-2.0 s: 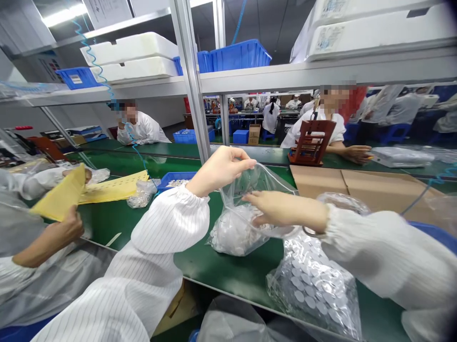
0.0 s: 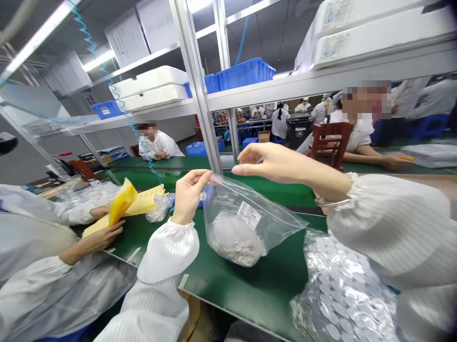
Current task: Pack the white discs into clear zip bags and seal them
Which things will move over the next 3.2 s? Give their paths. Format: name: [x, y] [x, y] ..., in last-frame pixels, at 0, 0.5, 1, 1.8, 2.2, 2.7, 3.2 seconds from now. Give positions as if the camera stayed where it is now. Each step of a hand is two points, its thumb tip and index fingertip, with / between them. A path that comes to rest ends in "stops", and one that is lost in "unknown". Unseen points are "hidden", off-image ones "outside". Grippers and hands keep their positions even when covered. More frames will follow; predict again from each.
clear zip bag of white pieces with printed label: [243, 223] [239, 222] [240, 225] [244, 232] [244, 231] [248, 231] [246, 222]
left hand: [213, 173]/[212, 173] [202, 179]/[204, 181] [211, 177]/[212, 181] [217, 176]/[218, 181] [218, 176]/[219, 181] [226, 175]/[221, 182] [206, 164]/[203, 169]
right hand: [231, 171]/[239, 165] [228, 186]/[232, 191] [216, 179]/[218, 183] [226, 178]/[225, 178] [226, 177]/[226, 182] [226, 180]/[229, 184] [274, 176]/[276, 180]

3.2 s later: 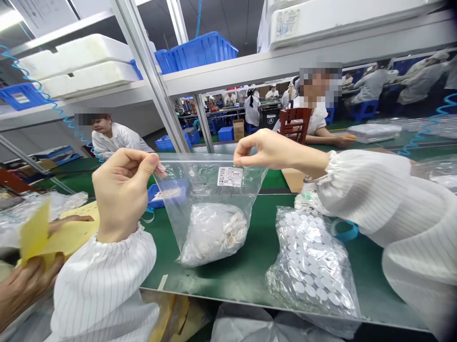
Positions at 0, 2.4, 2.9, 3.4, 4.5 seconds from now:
clear zip bag of white pieces with printed label: [212, 214] hidden [195, 177] [200, 200] [190, 184]
clear zip bag of white discs with green sticker: [309, 201] [287, 197] [278, 203] [269, 208] [269, 208]
clear bag of white oval pieces with handwriting: hidden hidden [254, 194] [227, 207] [213, 219]
right hand: [237, 163]/[241, 167] [298, 168]/[297, 178] [247, 120]/[240, 136] [203, 243]/[199, 211] [285, 198]/[286, 181]

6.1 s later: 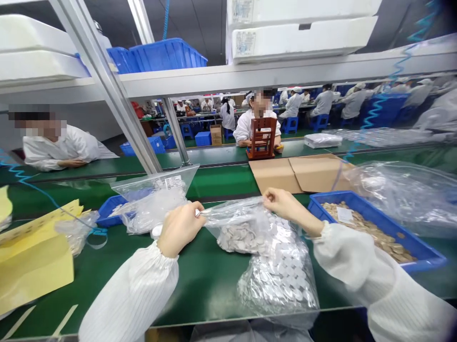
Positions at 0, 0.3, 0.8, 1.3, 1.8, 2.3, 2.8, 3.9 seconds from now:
clear zip bag of white discs with green sticker: [239, 226] [237, 219] [235, 220] [230, 228] [228, 214] [230, 227] [227, 219] [204, 222]
left hand: [197, 218]/[201, 214] [194, 199]/[196, 198] unknown
right hand: [262, 204]/[262, 203] [261, 186]/[257, 179] [268, 184]/[262, 180] [264, 193]/[262, 189] [255, 175]/[258, 177] [253, 183]/[255, 180] [257, 175]/[258, 175] [196, 185]/[202, 187]

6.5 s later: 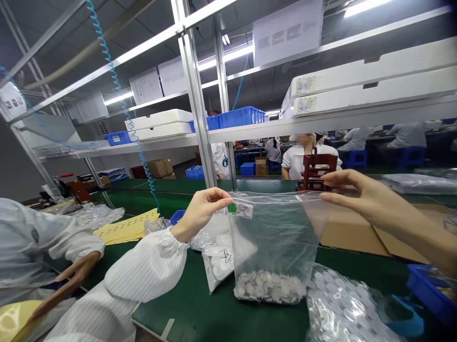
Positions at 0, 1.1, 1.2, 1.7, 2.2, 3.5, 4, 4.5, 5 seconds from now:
clear zip bag of white discs with green sticker: [273, 249] [273, 256] [274, 257] [276, 256] [276, 255] [277, 249] [281, 251] [283, 253] [278, 256]
left hand: [235, 200]/[231, 201] [238, 205]/[237, 207] [239, 204]/[237, 206] [236, 201]/[237, 205] [234, 203]/[235, 209] [231, 204]/[229, 210] [259, 269]/[248, 226] [279, 274]/[261, 238] [283, 262]/[273, 243]

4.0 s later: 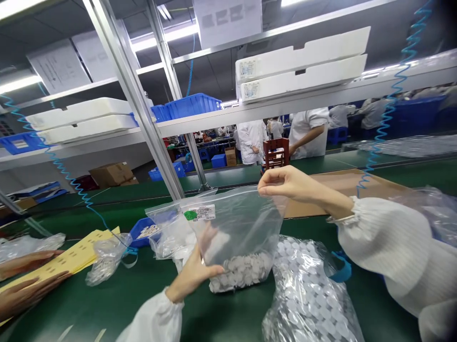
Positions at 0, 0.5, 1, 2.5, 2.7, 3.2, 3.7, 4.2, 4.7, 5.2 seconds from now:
clear zip bag of white discs with green sticker: [239, 239] [246, 240] [243, 245] [243, 255] [240, 250] [239, 248] [239, 251] [239, 251] [245, 248] [257, 271]
left hand: [222, 263]/[211, 222] [244, 260]/[228, 229] [247, 247]/[239, 231] [217, 220]/[228, 218] [214, 213]/[209, 215] [235, 211]/[233, 209] [236, 210]/[239, 215] [230, 213]/[231, 219] [210, 246]/[192, 212] [221, 285]/[230, 323]
right hand: [260, 190]/[260, 188] [255, 267]/[265, 225] [251, 243]/[250, 232] [243, 226]/[251, 204] [260, 210]/[263, 195] [267, 208]/[267, 203] [247, 208]/[251, 211] [275, 200]/[280, 205] [289, 208]/[283, 201] [276, 259]/[279, 255]

